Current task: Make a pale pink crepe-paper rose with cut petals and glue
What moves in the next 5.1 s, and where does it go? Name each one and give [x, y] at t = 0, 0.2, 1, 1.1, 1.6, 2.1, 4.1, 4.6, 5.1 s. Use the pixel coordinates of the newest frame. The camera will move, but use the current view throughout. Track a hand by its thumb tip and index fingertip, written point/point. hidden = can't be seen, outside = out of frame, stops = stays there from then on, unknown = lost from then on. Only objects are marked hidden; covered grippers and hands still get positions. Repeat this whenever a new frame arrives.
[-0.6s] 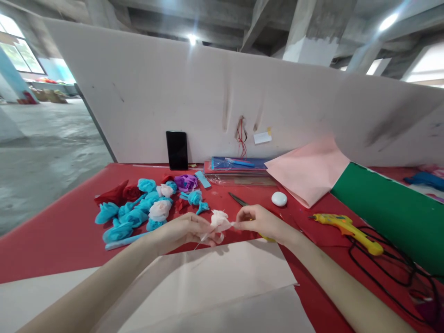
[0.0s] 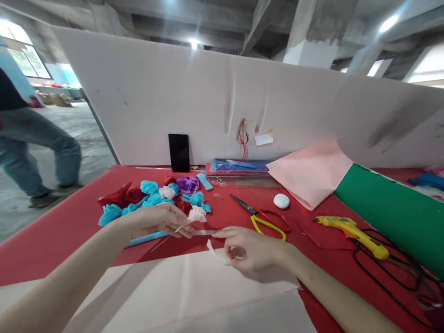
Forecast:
pale pink crepe-paper rose on wire stem: [198, 215] [199, 207] [210, 218] [210, 219] [213, 224] [212, 209] [221, 232] [244, 271] [253, 305]
flat pale pink paper strip: [204, 232] [204, 232] [204, 232] [204, 232] [212, 248] [199, 245] [203, 179] [234, 202] [241, 210]
left hand: [192, 223]/[191, 229] [195, 218]/[193, 224] [203, 227]/[204, 232] [204, 229]/[204, 234] [208, 237]/[207, 243] [207, 219]/[205, 226] [206, 221]/[227, 219] [223, 258]/[234, 262] [231, 261]/[234, 271]
right hand: [233, 265]/[237, 265] [232, 265]/[237, 265] [240, 266]/[245, 273] [240, 265]/[245, 274] [239, 263]/[242, 276] [238, 256]/[238, 260] unknown

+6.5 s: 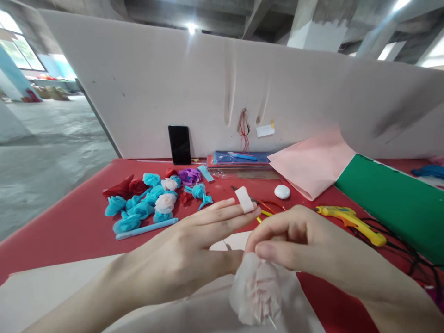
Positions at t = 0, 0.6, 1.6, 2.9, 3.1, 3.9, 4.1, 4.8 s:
pale pink crepe-paper rose on wire stem: [257, 290] [260, 301] [265, 306] [226, 227] [221, 217] [215, 206] [217, 209] [232, 230]
flat pale pink paper strip: [244, 200] [250, 205] [255, 217] [239, 192] [244, 196] [252, 217] [247, 224] [262, 250]
left hand: [240, 255]/[249, 253] [241, 270]/[251, 274] [246, 279]/[261, 285] unknown
right hand: [251, 248]/[249, 266] [266, 280]/[255, 284] [253, 275]/[257, 294] [246, 204]/[241, 210] [251, 206]/[248, 212] [261, 231]/[247, 236] [261, 235]/[242, 236] [264, 261]/[260, 289]

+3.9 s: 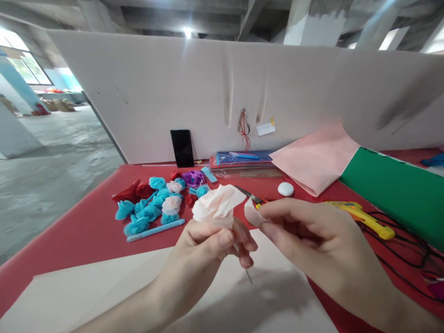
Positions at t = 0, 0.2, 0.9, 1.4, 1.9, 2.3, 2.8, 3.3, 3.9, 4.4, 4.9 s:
pale pink crepe-paper rose on wire stem: [218, 204] [220, 207] [235, 227] [221, 196] [210, 183] [219, 194] [218, 203] [231, 202] [248, 216] [238, 189] [257, 208]
flat pale pink paper strip: [253, 214] [249, 221] [264, 244] [253, 215] [262, 242] [269, 266] [314, 241] [254, 241] [270, 252] [261, 222] [247, 233]
left hand: [236, 231]/[247, 249] [239, 234]/[249, 252] [260, 252]/[264, 260] [236, 216]/[235, 251] [224, 203]/[222, 240] [234, 219]/[232, 257] [241, 227]/[238, 235] [234, 227]/[236, 239] [242, 236]/[243, 254] [228, 211]/[232, 236] [239, 225]/[246, 258]
right hand: [262, 226]/[249, 232] [263, 230]/[244, 233] [267, 255]/[264, 281] [262, 223]/[246, 219] [270, 214]/[245, 227] [257, 253]/[244, 263] [280, 248]/[263, 247] [254, 235]/[237, 238] [246, 237]/[235, 231] [250, 225]/[238, 226] [244, 234]/[230, 244]

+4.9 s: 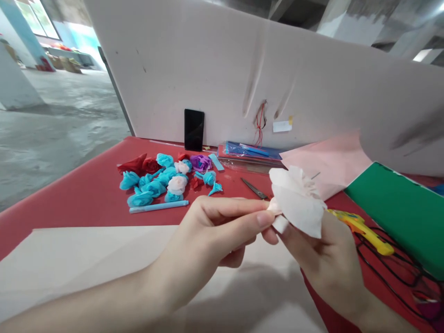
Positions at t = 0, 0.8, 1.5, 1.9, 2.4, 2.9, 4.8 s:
pale pink crepe-paper rose on wire stem: [296, 200] [299, 204] [308, 213] [300, 213] [303, 213] [306, 224] [338, 287]
left hand: [275, 213]/[284, 249] [279, 219]/[288, 253] [288, 237]/[291, 272] [282, 220]/[284, 268] [279, 221]/[292, 264] [284, 224]/[284, 275] [290, 272]/[292, 262]
right hand: [270, 225]/[261, 231] [273, 225]/[281, 239] [283, 243]/[281, 227] [276, 240]/[285, 229] [275, 241]/[278, 223] [271, 249]/[282, 231] [284, 222]/[287, 213]

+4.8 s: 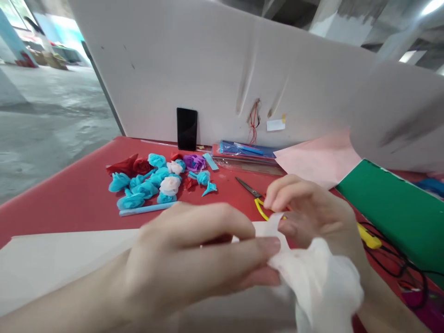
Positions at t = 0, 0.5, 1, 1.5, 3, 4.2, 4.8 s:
pale pink crepe-paper rose on wire stem: [323, 285] [270, 191] [260, 188] [272, 208] [276, 188] [275, 194] [278, 204]
flat pale pink paper strip: [275, 227] [242, 247] [247, 224] [250, 209] [248, 210] [232, 213] [220, 216]
left hand: [277, 272]/[279, 261] [243, 191]/[239, 219] [244, 194]/[250, 216] [248, 209]/[263, 208] [250, 195]/[256, 203] [256, 211]/[259, 219] [255, 214]/[262, 220]
right hand: [274, 221]/[276, 212] [255, 231]/[261, 249] [254, 210]/[246, 208] [250, 220]/[258, 235] [260, 206]/[266, 223] [255, 211]/[254, 211] [250, 226]/[257, 223]

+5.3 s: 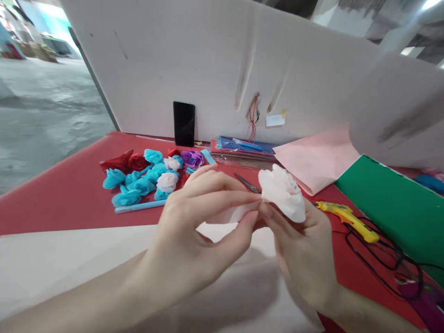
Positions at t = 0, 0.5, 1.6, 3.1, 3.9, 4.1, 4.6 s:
pale pink crepe-paper rose on wire stem: [282, 192] [271, 197] [251, 178] [257, 179] [259, 190] [261, 193] [259, 189]
flat pale pink paper strip: [229, 216] [229, 218] [258, 206] [261, 202] [261, 207] [261, 208] [262, 211]
left hand: [254, 211]/[268, 208] [251, 211]/[260, 232] [253, 201]/[261, 235] [255, 204]/[274, 218] [265, 213]/[272, 218] [263, 215]/[271, 216] [261, 221]/[264, 249]
right hand: [257, 209]/[264, 205] [250, 215]/[265, 214] [269, 200]/[259, 222] [256, 209]/[250, 216] [245, 222]/[251, 227] [245, 227]/[255, 234] [262, 227]/[265, 237]

